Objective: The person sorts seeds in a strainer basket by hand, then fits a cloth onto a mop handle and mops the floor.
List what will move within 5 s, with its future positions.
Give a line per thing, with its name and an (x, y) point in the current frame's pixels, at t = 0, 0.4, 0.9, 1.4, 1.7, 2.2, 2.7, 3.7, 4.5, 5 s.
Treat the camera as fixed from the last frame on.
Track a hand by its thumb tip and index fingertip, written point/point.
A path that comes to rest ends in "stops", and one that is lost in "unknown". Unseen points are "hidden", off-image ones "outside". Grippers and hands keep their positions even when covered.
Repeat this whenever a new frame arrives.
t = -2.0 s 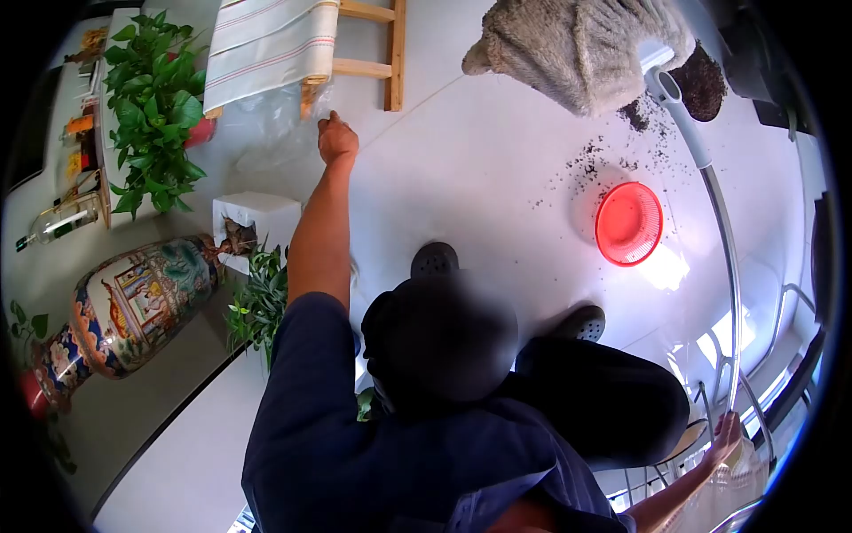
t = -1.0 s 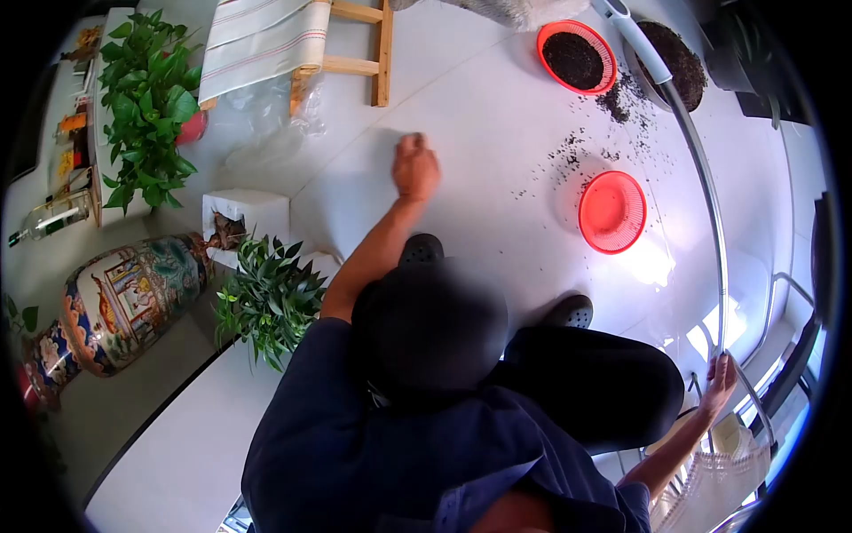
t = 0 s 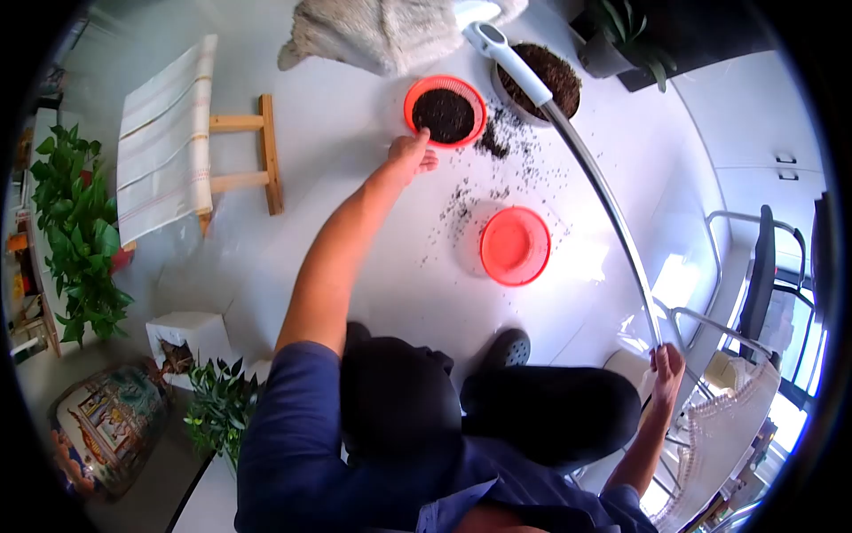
mop with metal handle and beige cloth: (572, 140) (626, 106) (560, 90) (543, 172) (559, 244) (566, 219) (533, 233) (582, 299) (636, 230) (654, 224)
red strainer basket with dark seeds: (445, 112) (430, 128) (349, 227) (352, 229) (328, 239) (316, 257) (302, 272) (314, 227) (359, 158) (359, 159)
left hand: (426, 137)/(424, 147) (401, 154)/(402, 145) (328, 255)/(329, 248) (330, 258)/(331, 250) (311, 266)/(311, 258) (304, 284)/(304, 274) (291, 303)/(291, 291) (301, 257)/(304, 249) (342, 177)/(347, 182) (336, 192)/(335, 201)
right hand: (663, 353)/(653, 366) (679, 302)/(669, 310) (624, 175)/(623, 169) (651, 332)/(652, 306) (665, 398)/(667, 380) (681, 365)/(681, 356) (664, 326)/(666, 313) (741, 299)/(752, 305) (783, 355)/(781, 370) (668, 388)/(657, 395)

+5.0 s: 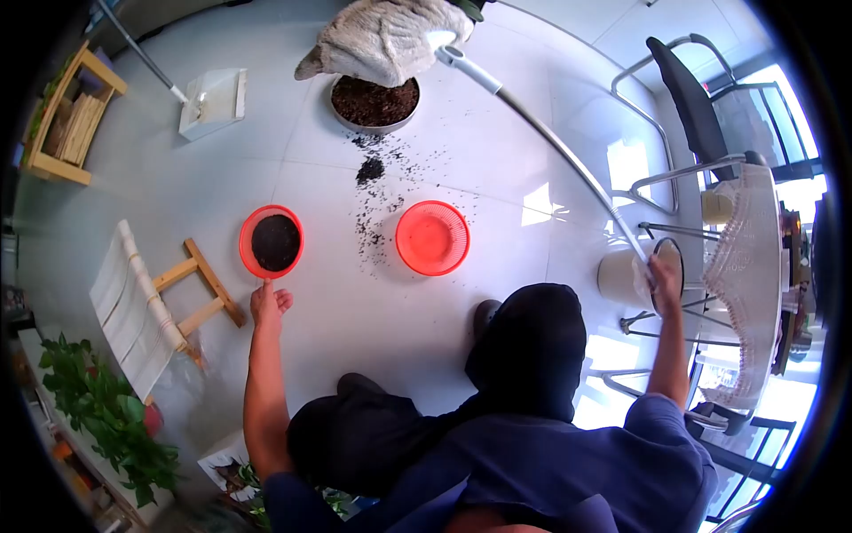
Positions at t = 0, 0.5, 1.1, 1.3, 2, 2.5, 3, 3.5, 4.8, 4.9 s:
mop with metal handle and beige cloth: (539, 127) (573, 175) (569, 193) (556, 162) (556, 162) (556, 162) (556, 162) (556, 162) (575, 188) (579, 185)
metal basin of brown husks: (375, 101) (375, 101) (375, 101) (375, 101) (370, 96) (372, 91) (320, 98) (270, 148) stops
left hand: (266, 276)/(272, 284) (290, 270)/(294, 276) (318, 289)/(310, 285) (320, 301)/(314, 296) (314, 281)/(308, 286) (310, 280)/(306, 286) (312, 281)/(307, 287) (312, 281)/(308, 287) (344, 253)/(337, 248) (347, 247)/(341, 242)
right hand: (654, 255)/(649, 268) (593, 294)/(581, 310) (557, 280)/(563, 278) (540, 240)/(540, 238) (405, 116)/(403, 121) (405, 111)/(404, 114) (353, 110)/(352, 118) (297, 164)/(297, 172) (568, 250)/(570, 255) (575, 257)/(577, 262)

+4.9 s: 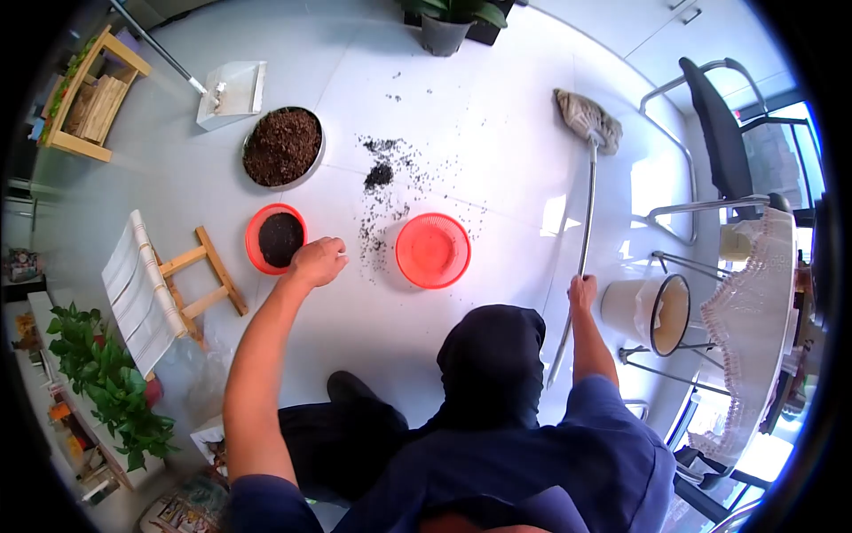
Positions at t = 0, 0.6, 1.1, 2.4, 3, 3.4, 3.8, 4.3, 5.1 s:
mop with metal handle and beige cloth: (590, 213) (460, 148) (448, 131) (506, 230) (582, 182) (535, 273) (644, 175) (619, 230) (611, 240)
left hand: (346, 257)/(342, 251) (343, 239)/(341, 238) (335, 229)/(336, 225) (352, 227)/(346, 229) (346, 231)/(340, 228) (365, 229)/(359, 230) (353, 230)/(350, 230) (366, 223)/(361, 222) (400, 237)/(389, 249)
right hand: (576, 287)/(578, 292) (515, 223)/(525, 218) (497, 199)/(502, 193) (580, 339)/(583, 323) (612, 259)/(616, 258) (605, 377)/(606, 360) (672, 242)/(673, 236) (669, 282)/(669, 274) (646, 360)/(653, 365)

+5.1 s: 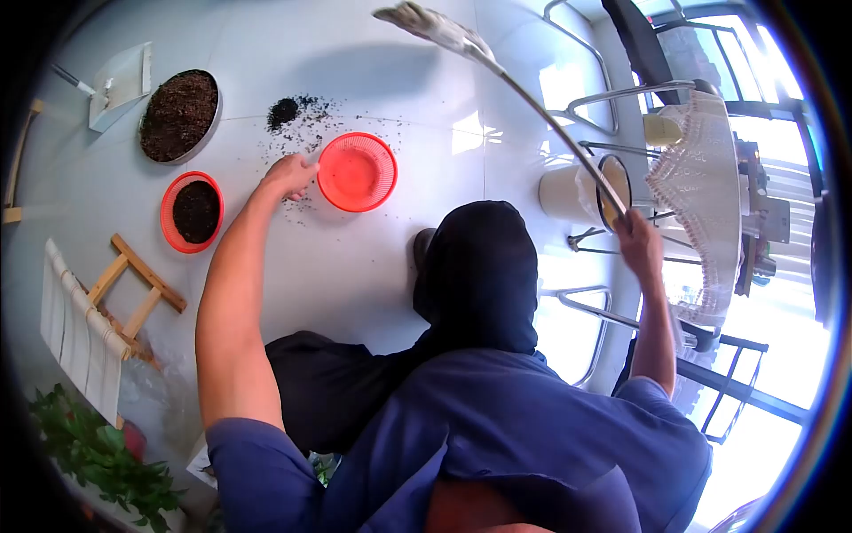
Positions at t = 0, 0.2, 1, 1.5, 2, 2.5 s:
mop with metal handle and beige cloth: (546, 117) (527, 154) (541, 199) (454, 181) (488, 127) (483, 103)
empty red strainer basket: (357, 172) (358, 170) (317, 139) (287, 116) (243, 104) (229, 151)
left hand: (317, 160)/(309, 176) (329, 160)/(321, 174) (277, 148)/(280, 149) (250, 136)/(255, 139) (214, 132)/(221, 137) (196, 169)/(201, 170)
right hand: (614, 228)/(621, 232) (567, 262)/(571, 269) (580, 293)/(580, 313) (549, 285)/(554, 301) (542, 222)/(540, 237) (522, 151)/(523, 174)

